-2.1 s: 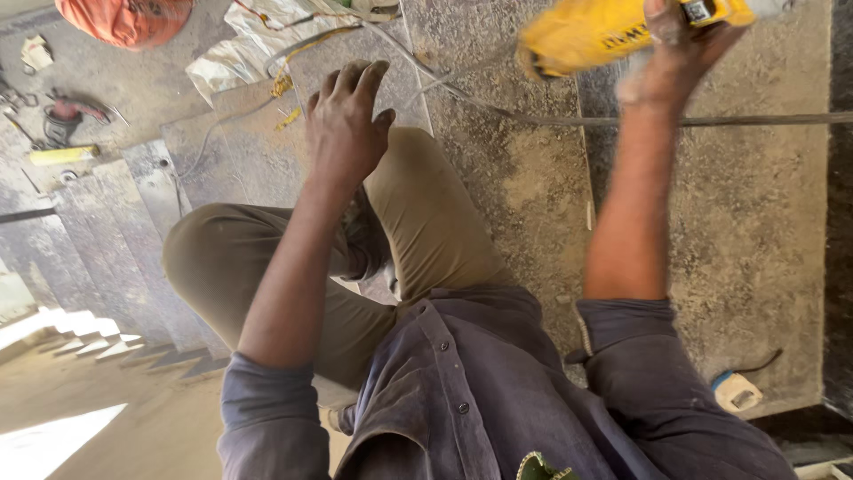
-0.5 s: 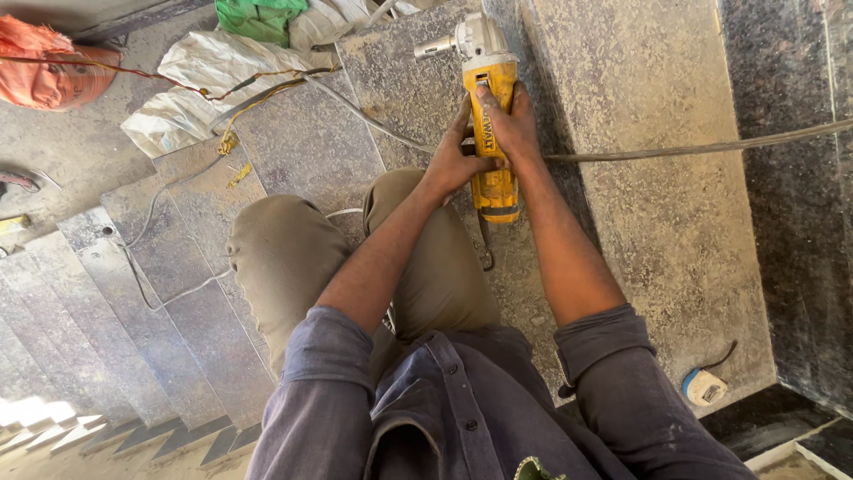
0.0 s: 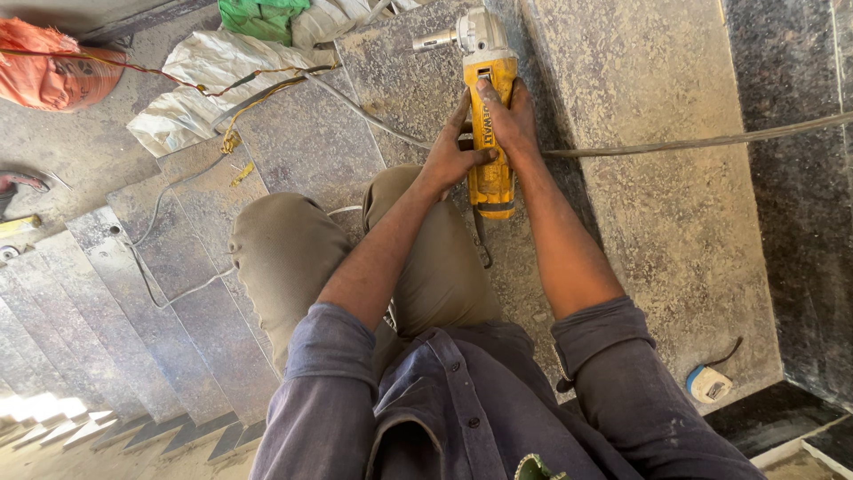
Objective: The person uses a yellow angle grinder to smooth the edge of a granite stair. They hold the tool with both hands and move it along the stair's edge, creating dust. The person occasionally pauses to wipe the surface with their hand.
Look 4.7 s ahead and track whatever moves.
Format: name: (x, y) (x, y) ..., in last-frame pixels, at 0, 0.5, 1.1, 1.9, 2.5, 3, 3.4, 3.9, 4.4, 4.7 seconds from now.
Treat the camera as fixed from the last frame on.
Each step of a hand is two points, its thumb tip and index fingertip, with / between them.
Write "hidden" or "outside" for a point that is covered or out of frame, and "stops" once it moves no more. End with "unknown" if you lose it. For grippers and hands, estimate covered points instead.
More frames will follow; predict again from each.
yellow DeWalt angle grinder: (490, 108) (488, 105) (492, 112) (486, 117) (486, 106) (472, 103) (497, 105) (486, 105) stops
left hand: (493, 158)/(462, 91) (481, 150)/(460, 92) (493, 159)/(468, 93) (489, 158)/(466, 109) (484, 152)/(466, 103) (451, 114)/(462, 104) (490, 146)/(472, 96) (478, 128)/(462, 90) (484, 134)/(470, 95) (459, 108)/(475, 100)
right hand: (483, 85)/(496, 83) (473, 92)/(497, 77) (489, 87)/(509, 83) (478, 92)/(488, 87) (472, 88)/(493, 79) (456, 89)/(472, 69) (482, 94)/(499, 73) (479, 81)/(487, 70) (478, 90)/(493, 74) (466, 102)/(490, 78)

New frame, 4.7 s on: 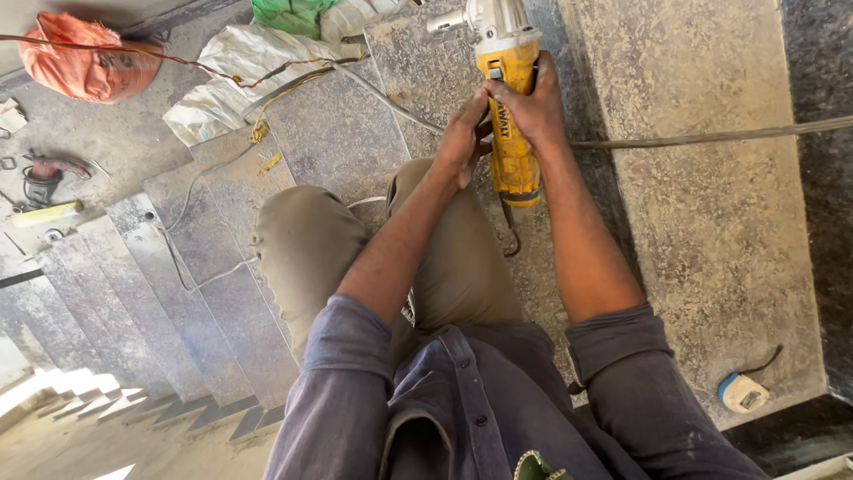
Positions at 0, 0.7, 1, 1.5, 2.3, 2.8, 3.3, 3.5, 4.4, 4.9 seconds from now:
left hand: (481, 93)/(498, 85) (491, 83)/(495, 78) (484, 76)/(491, 80) (489, 79)/(483, 83) (488, 70)/(505, 78) (496, 69)/(501, 92) (499, 71)/(500, 84) (496, 69)/(498, 81) (493, 68)/(498, 85) (488, 67)/(496, 83)
right hand: (488, 87)/(514, 63) (502, 87)/(511, 69) (490, 95)/(509, 69) (499, 90)/(529, 67) (490, 111)/(515, 63) (490, 103)/(507, 60) (485, 100)/(504, 53) stops

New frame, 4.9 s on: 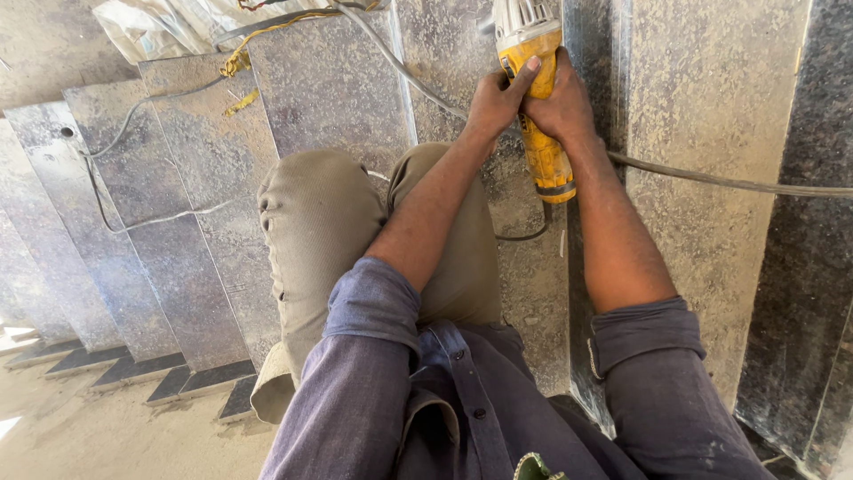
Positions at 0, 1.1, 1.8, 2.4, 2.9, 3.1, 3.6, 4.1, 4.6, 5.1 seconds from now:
yellow DeWalt angle grinder: (537, 87) (536, 88) (535, 89) (538, 86) (539, 89) (539, 87) (533, 88) (536, 108) (509, 69) (519, 38)
left hand: (536, 63)/(531, 80) (532, 64)/(530, 82) (532, 62)/(525, 80) (534, 59)/(527, 82) (540, 63)/(529, 80) (537, 59)/(524, 80) (529, 61)/(523, 80) (515, 90)/(516, 76) (526, 98)/(515, 45) (546, 54)/(531, 31)
right hand: (515, 96)/(545, 51) (516, 92)/(543, 54) (516, 95)/(542, 56) (516, 96)/(540, 52) (517, 96)/(539, 56) (519, 96)/(539, 55) (515, 100)/(539, 56) (544, 76)/(542, 72) (513, 52)/(526, 22) unknown

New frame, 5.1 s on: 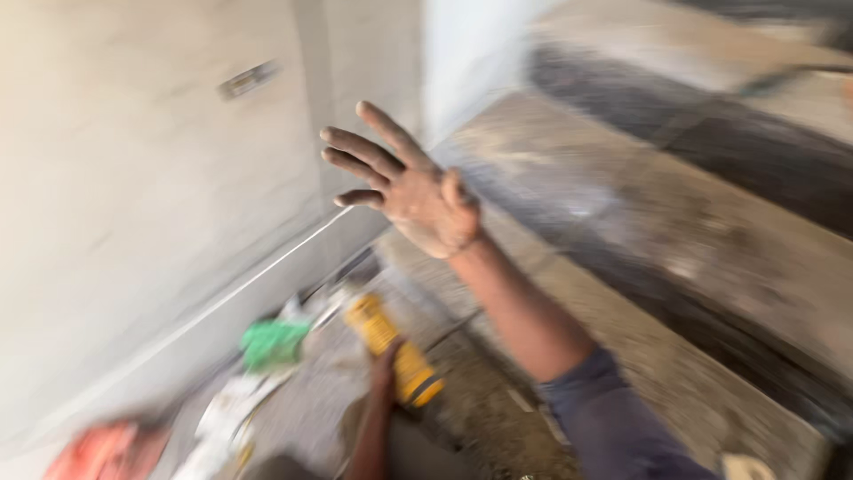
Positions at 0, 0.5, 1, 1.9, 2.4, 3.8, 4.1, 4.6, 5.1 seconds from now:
yellow DeWalt angle grinder: (384, 339) (382, 357) (402, 348) (380, 341) (380, 340) (379, 322) (386, 323) (418, 347) (428, 346)
left hand: (401, 336)/(391, 332) (404, 352)/(385, 354) (418, 348)/(387, 344) (392, 342)/(380, 333) (380, 342)/(371, 330) (386, 315)/(380, 312) (394, 320)/(386, 315) (430, 352)/(395, 339) (439, 351)/(402, 338)
right hand: (456, 176)/(367, 107) outside (461, 219)/(409, 215) (535, 229)/(486, 188) (376, 332)/(378, 308) (581, 106)/(522, 35) (401, 234)/(400, 218) (414, 330)/(412, 331) (424, 325)/(417, 327)

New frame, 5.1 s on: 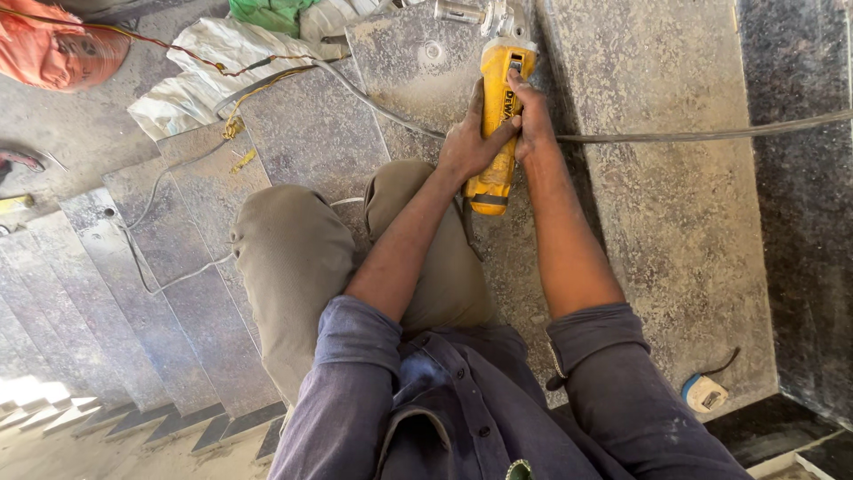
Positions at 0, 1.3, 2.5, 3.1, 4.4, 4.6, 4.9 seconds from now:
yellow DeWalt angle grinder: (503, 107) (494, 107) (483, 121) (502, 115) (514, 108) stops
left hand: (517, 122)/(473, 77) (498, 117)/(465, 85) (487, 117)/(464, 103) (493, 104)/(496, 97) (503, 91)/(509, 97) stops
right hand: (514, 74)/(499, 70) (498, 80)/(487, 85) (477, 85)/(479, 79) (490, 93)/(506, 81) (504, 123)/(507, 78) stops

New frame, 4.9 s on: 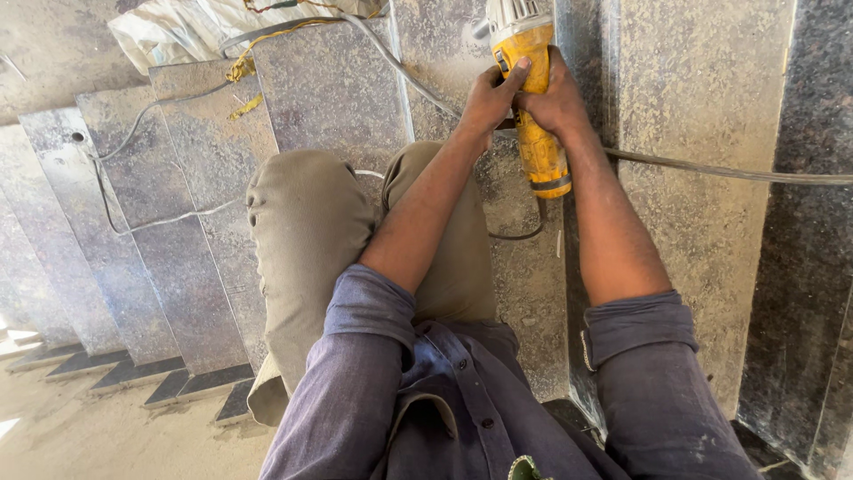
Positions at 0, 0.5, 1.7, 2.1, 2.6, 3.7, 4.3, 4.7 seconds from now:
left hand: (525, 60)/(524, 72) (526, 54)/(519, 77) (540, 57)/(535, 80) (528, 54)/(524, 82) (518, 54)/(516, 83) stops
right hand: (516, 98)/(534, 52) (514, 103)/(530, 53) (527, 47)/(548, 47) (510, 57)/(521, 63) stops

